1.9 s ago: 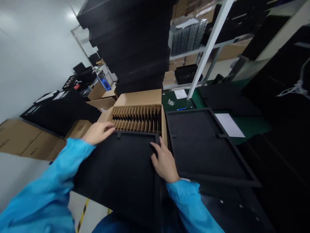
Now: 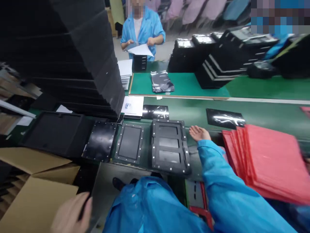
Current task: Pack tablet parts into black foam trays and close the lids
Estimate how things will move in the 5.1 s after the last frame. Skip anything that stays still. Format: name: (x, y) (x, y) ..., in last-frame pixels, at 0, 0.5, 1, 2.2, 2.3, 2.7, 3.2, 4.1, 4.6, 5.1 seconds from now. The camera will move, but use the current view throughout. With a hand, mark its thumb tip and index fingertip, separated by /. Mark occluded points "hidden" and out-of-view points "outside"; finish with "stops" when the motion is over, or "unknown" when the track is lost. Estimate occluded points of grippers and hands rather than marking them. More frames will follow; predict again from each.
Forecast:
black fixture cover with recessed center: (130, 143) (130, 143) (130, 143) (130, 143) (130, 143) (130, 143) (132, 141) (138, 144) (148, 140) (179, 141)
glossy black tablet panel: (155, 112) (162, 105) hidden (169, 141) (170, 143) (173, 143) (171, 140) (171, 140) (171, 140) hidden
right hand: (196, 126)/(196, 124) (171, 103)/(173, 105) unknown

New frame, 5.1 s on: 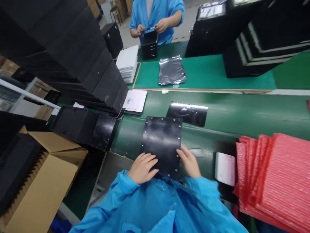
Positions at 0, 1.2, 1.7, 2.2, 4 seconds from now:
black fixture cover with recessed center: (161, 146) (127, 134) stops
black studded plate: (104, 133) (137, 139) (159, 146) (156, 145) hidden
left hand: (155, 169)/(157, 159) (123, 138)/(126, 135) unknown
right hand: (179, 150)/(175, 147) (144, 154)/(149, 149) (178, 151)/(173, 145) (179, 139)/(181, 130) (182, 149)/(175, 140)

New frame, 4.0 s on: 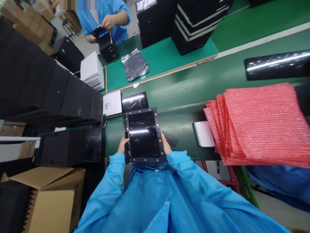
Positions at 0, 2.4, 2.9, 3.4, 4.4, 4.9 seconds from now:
glossy black tablet panel: (143, 135) (61, 148) stops
glossy black tablet panel: (135, 102) (147, 136) (145, 135) (144, 136) (146, 137) (143, 134)
left hand: (129, 138)/(129, 135) (46, 134)/(47, 131) (135, 157)/(131, 141) unknown
right hand: (163, 133)/(157, 128) (146, 114)/(147, 117) (156, 148)/(160, 136) (153, 135)/(157, 123) (143, 120)/(137, 120) (146, 140)/(146, 135)

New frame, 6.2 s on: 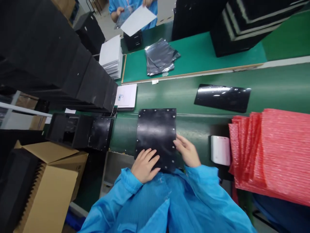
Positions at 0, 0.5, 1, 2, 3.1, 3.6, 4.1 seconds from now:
black fixture base with cutouts: hidden hidden hidden hidden (156, 142) (150, 138) (150, 138)
black fixture cover with recessed center: (156, 138) (123, 134) stops
black studded plate: (101, 133) (103, 133) (117, 141) (155, 139) hidden hidden hidden
glossy black tablet panel: hidden hidden hidden hidden (154, 141) (88, 131) (65, 130)
left hand: (157, 169)/(158, 157) (94, 134)/(89, 135) (106, 139)/(107, 137) (169, 155)/(164, 138) (136, 144)/(135, 130) (83, 142)/(89, 139) (72, 135)/(71, 131)
right hand: (175, 141)/(173, 139) (110, 143)/(111, 142) (115, 142)/(119, 141) (183, 145)/(186, 137) (170, 141)/(163, 135) (114, 152)/(113, 142) (137, 153)/(139, 147)

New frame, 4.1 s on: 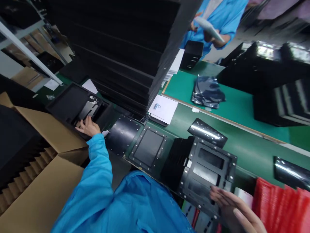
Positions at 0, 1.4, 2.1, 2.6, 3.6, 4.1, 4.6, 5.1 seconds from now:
black fixture cover with recessed center: (148, 148) (148, 148) (148, 148) (148, 148) (151, 146) (175, 160) (220, 182) (207, 177)
glossy black tablet panel: (208, 133) (257, 182) (208, 176) (202, 172) (212, 176) (212, 176) hidden hidden
left hand: (92, 121)/(92, 115) (169, 159)/(171, 160) (181, 191)/(179, 168) (201, 138)/(197, 131) (149, 149)/(140, 139) (181, 172)/(175, 161) (240, 228)/(242, 204) unknown
right hand: (229, 204)/(216, 190) (294, 176)/(286, 171) (218, 211)/(217, 201) (228, 152)/(224, 147) (246, 198)/(236, 191) (231, 198)/(212, 179) (256, 191)/(236, 179) (228, 189)/(227, 179)

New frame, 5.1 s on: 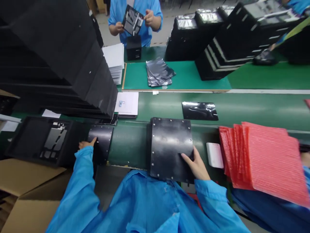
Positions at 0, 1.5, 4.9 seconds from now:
black fixture cover with recessed center: (171, 149) hidden (126, 141)
glossy black tablet panel: (200, 111) (200, 111) (173, 151)
right hand: (184, 152)/(186, 143) (196, 152)/(193, 146) (181, 125)/(179, 124)

